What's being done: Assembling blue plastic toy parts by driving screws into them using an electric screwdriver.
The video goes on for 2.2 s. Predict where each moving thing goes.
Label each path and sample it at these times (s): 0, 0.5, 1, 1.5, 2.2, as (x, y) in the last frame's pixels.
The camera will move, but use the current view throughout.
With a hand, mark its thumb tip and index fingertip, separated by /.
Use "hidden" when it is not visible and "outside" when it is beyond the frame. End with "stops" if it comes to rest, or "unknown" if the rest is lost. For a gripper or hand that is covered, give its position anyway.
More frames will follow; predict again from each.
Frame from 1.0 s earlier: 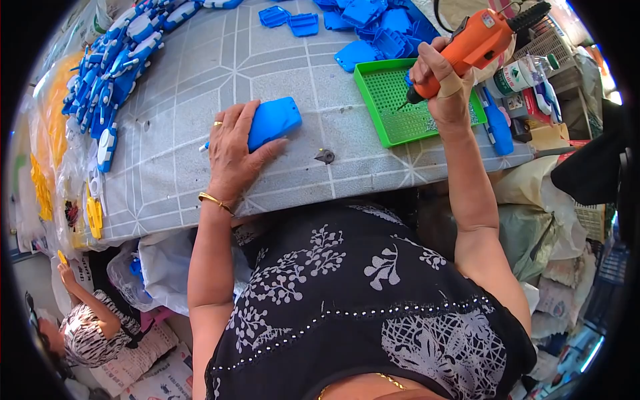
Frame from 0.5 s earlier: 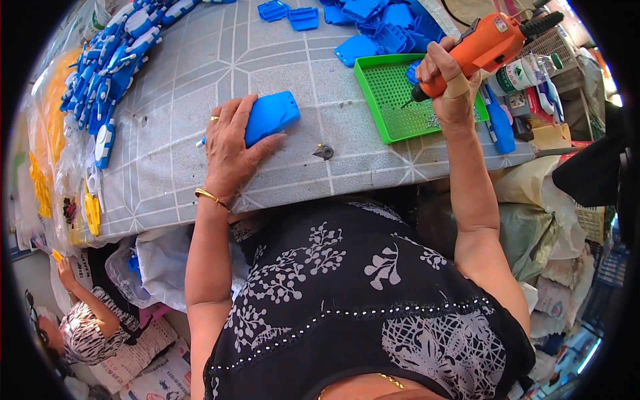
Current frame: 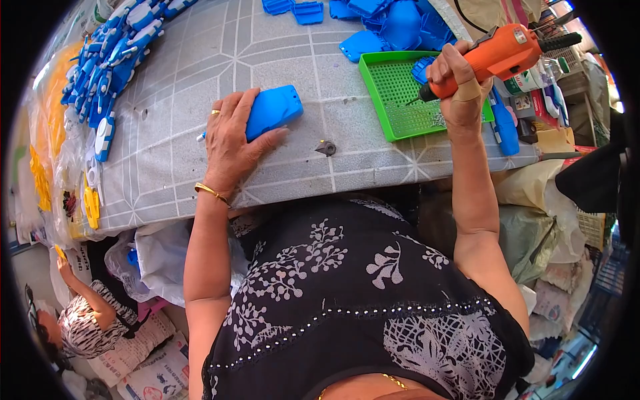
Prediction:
orange electric screwdriver: (492, 59) (495, 44) outside (364, 3) (350, 8)
right hand: (446, 48)/(451, 59) (453, 28)/(459, 31) outside (321, 6)/(338, 17) (296, 30)/(317, 35)

